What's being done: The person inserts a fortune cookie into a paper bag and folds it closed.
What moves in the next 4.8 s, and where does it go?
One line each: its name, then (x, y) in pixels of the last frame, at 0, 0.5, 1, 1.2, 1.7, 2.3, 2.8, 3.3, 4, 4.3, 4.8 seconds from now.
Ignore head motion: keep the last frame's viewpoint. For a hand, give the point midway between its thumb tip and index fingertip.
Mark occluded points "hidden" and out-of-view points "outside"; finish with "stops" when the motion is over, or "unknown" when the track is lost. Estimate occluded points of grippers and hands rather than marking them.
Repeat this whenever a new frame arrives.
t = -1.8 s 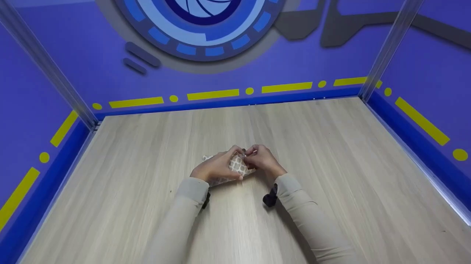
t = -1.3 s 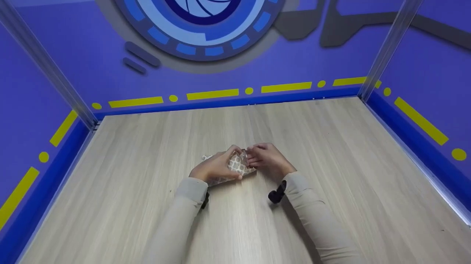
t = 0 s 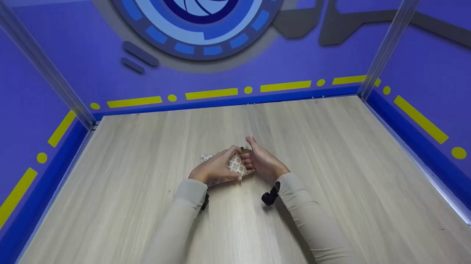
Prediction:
patterned paper bag: (228, 167) (228, 167) (227, 166) (228, 167) (228, 173) (237, 176) (242, 176) stops
left hand: (244, 169) (246, 171) (248, 164) (246, 161) (239, 156) (235, 159) (234, 158) (236, 157) (231, 158) stops
right hand: (251, 139) (248, 139) (243, 144) (244, 145) (249, 149) (260, 150) (257, 155) (255, 153) (256, 150) (257, 151) (258, 154)

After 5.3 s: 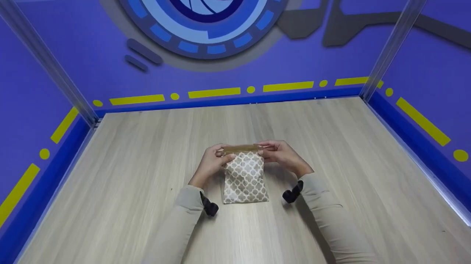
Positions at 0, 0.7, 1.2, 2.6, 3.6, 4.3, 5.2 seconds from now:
right hand: (259, 152) (261, 155) (263, 160) (258, 157) (249, 159) (255, 157) (263, 155)

